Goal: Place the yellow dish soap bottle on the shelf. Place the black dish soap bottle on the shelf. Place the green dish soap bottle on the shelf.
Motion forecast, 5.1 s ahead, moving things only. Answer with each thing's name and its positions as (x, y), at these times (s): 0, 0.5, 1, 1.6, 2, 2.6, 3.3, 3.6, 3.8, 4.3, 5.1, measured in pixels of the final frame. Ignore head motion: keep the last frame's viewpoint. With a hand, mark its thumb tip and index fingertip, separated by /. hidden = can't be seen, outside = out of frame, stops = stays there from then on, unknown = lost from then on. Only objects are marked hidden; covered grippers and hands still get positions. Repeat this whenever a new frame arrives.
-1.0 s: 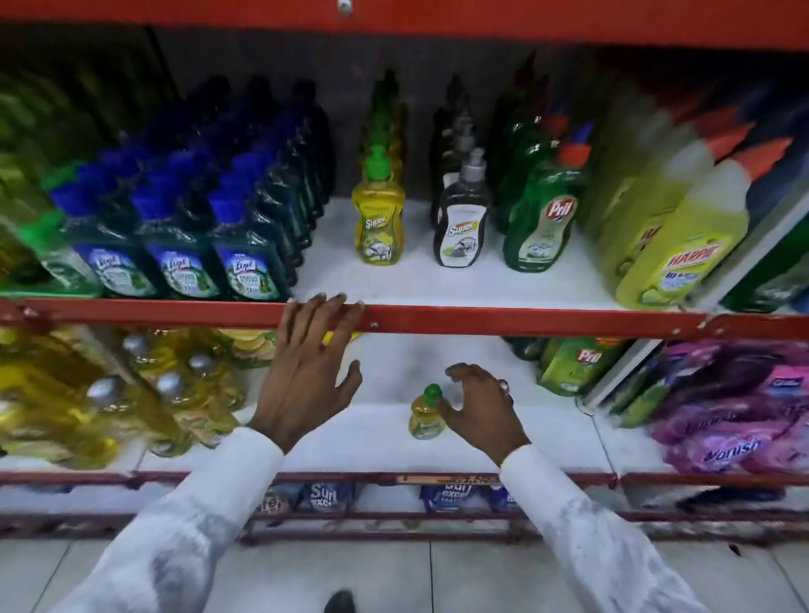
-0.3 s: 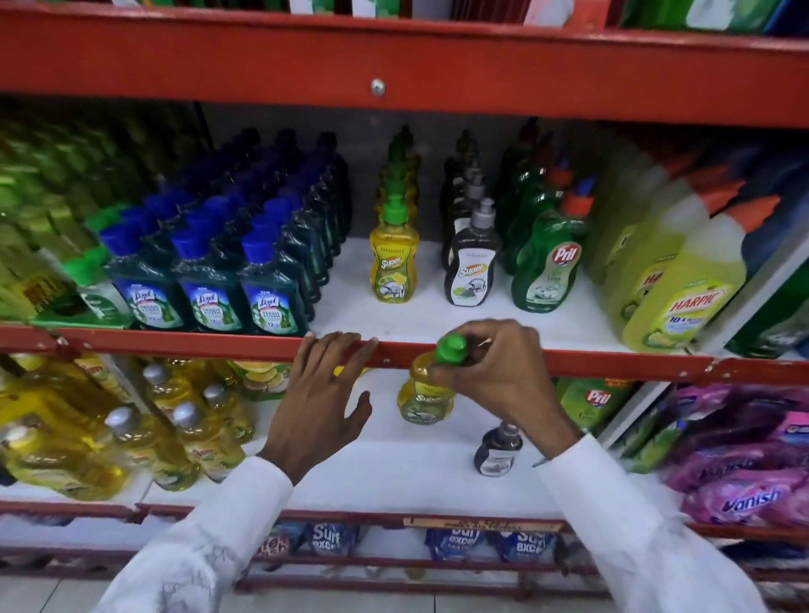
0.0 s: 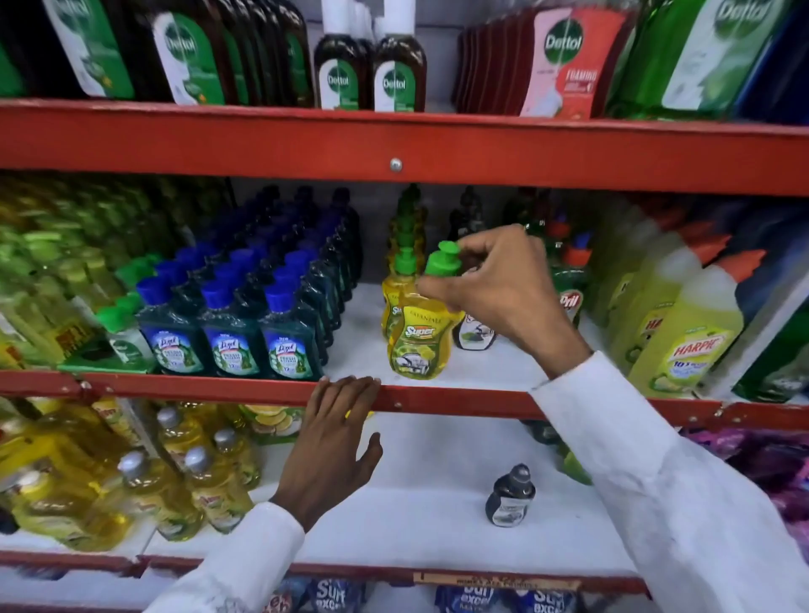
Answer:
yellow dish soap bottle with green cap: (423, 329) (397, 335) stops
black dish soap bottle with grey cap: (509, 498) (509, 498) (509, 498) (514, 498) (536, 477) (504, 331) (484, 330) stops
green Pril dish soap bottle: (779, 367) (779, 367) (779, 367) (779, 367) (779, 367) (779, 367) (779, 367) (779, 367) (779, 367) (740, 314) (572, 327)
left hand: (377, 436)/(376, 384) (380, 436)/(378, 385) (439, 435)/(435, 380) (466, 434)/(469, 379) (464, 434)/(472, 379) (468, 437)/(473, 381) (498, 441)/(495, 383) (566, 447)/(566, 388) (565, 442)/(567, 387) (512, 430)/(512, 372) (509, 449)/(530, 393)
right hand: (418, 281)/(440, 283) (381, 303)/(402, 294) (499, 383)/(517, 334) (518, 489)/(516, 472) (536, 466)/(542, 450) (496, 293)/(514, 284) (556, 340)/(581, 293) (717, 379)/(754, 345) (793, 378)/outside (709, 318)/(775, 329) (544, 331)/(597, 326)

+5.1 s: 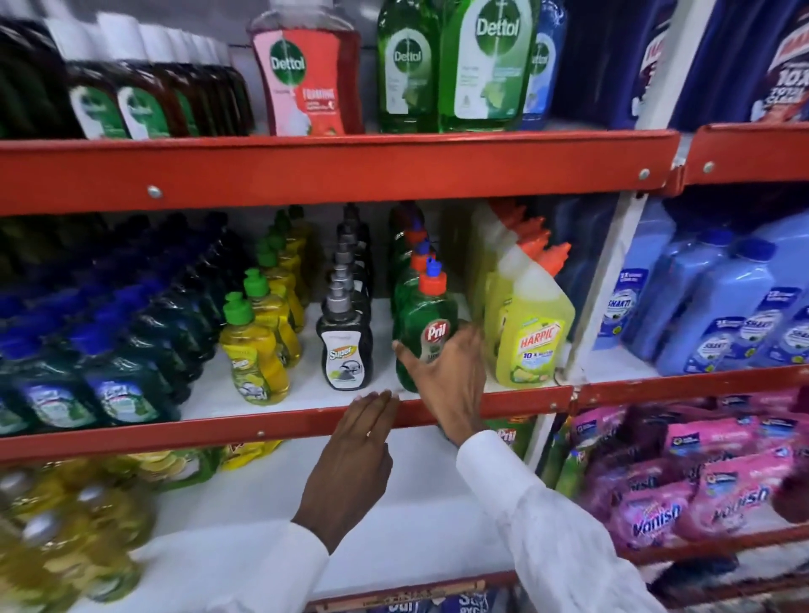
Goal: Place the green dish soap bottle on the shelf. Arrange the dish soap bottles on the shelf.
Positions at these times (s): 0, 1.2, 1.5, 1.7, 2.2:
black dish soap bottle with grey cap: (343, 345) (343, 345) (313, 335) (305, 337) (274, 345)
left hand: (377, 462)/(393, 403) (363, 377)/(368, 358) (337, 371)/(329, 334) (335, 373)/(332, 344) (336, 376)/(334, 342)
right hand: (394, 339)/(450, 327) (451, 350)/(463, 341) (364, 371)/(362, 348) (366, 370)/(361, 350) (370, 370)/(372, 352)

